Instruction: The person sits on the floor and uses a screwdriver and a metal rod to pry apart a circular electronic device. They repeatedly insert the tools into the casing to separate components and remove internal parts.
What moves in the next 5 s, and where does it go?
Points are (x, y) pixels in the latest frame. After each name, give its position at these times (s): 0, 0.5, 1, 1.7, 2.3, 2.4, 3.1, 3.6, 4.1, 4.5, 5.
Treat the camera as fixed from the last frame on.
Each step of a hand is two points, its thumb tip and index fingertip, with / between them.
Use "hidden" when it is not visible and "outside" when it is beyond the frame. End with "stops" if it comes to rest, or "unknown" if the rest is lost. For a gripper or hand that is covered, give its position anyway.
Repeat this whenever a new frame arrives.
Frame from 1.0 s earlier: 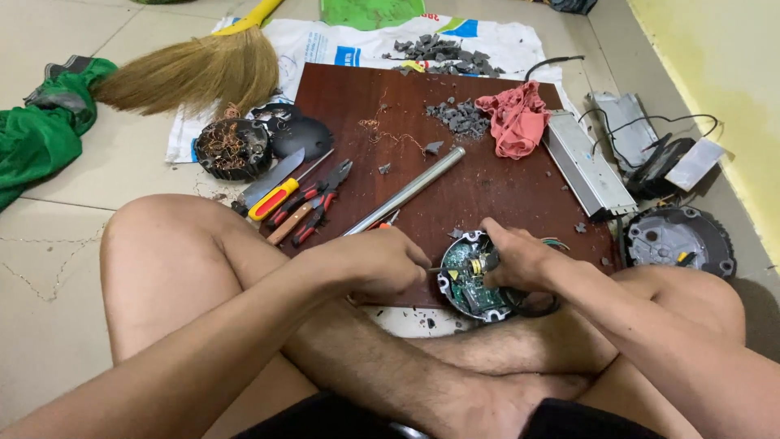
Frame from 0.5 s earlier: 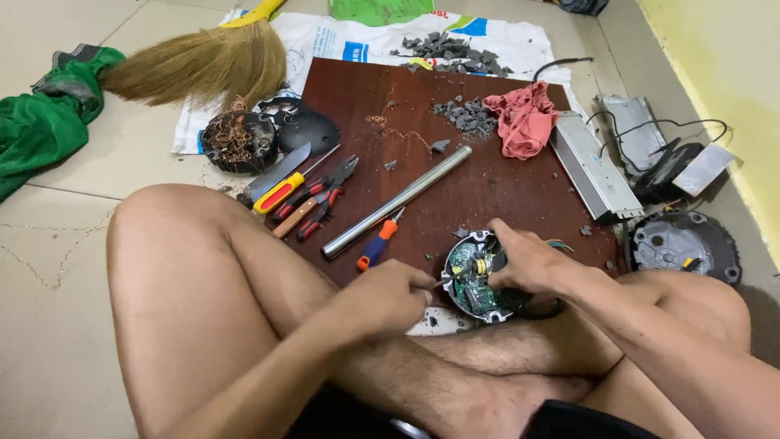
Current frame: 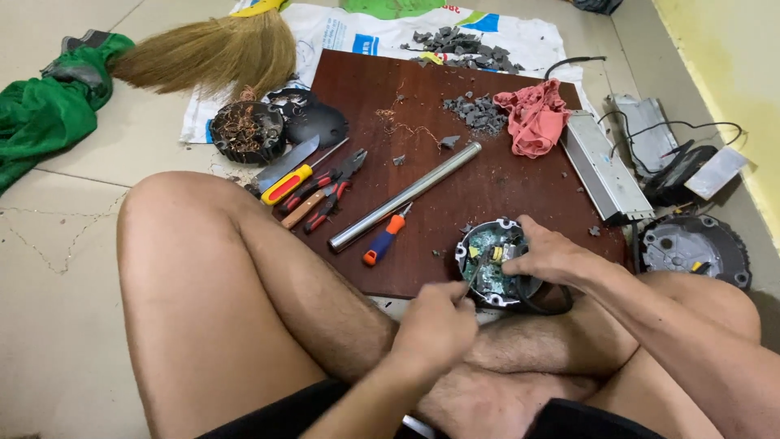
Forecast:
screwdriver with long thin metal shaft: (468, 287) (474, 276) (456, 292) (462, 295) (466, 297) (467, 297) (473, 302) (468, 294) (465, 288) (473, 282) (483, 275)
left hand: (462, 308)/(467, 293) (450, 320)/(455, 305) (436, 308)/(453, 299) (446, 303)/(456, 293) (449, 325)/(466, 321) (445, 320)/(463, 314) (461, 321)/(471, 302) (457, 336)/(470, 293) (460, 302)/(466, 287) (483, 304)/(490, 310) (486, 300)/(468, 297)
right hand: (511, 272)/(521, 224) (512, 276)/(517, 238) (511, 278)/(521, 237) (497, 277)/(521, 238) (495, 286)/(516, 241) (497, 282)/(521, 244) (493, 277)/(524, 240) (492, 279)/(523, 241) (494, 277)/(526, 239) (500, 268)/(532, 235) (502, 264)/(539, 232)

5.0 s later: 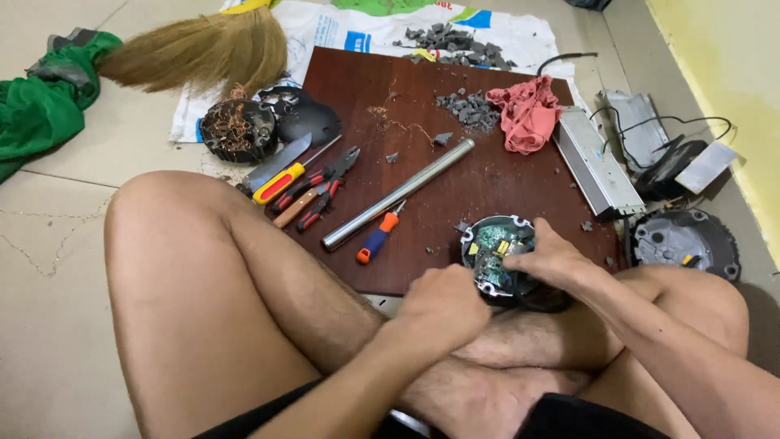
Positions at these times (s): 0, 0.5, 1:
screwdriver with long thin metal shaft: (477, 271) (467, 277) (457, 283)
left hand: (480, 295)/(463, 293) (468, 307)/(466, 298) (450, 295)/(462, 287)
right hand: (495, 261)/(532, 228) (500, 270)/(517, 233) (505, 276)/(513, 233)

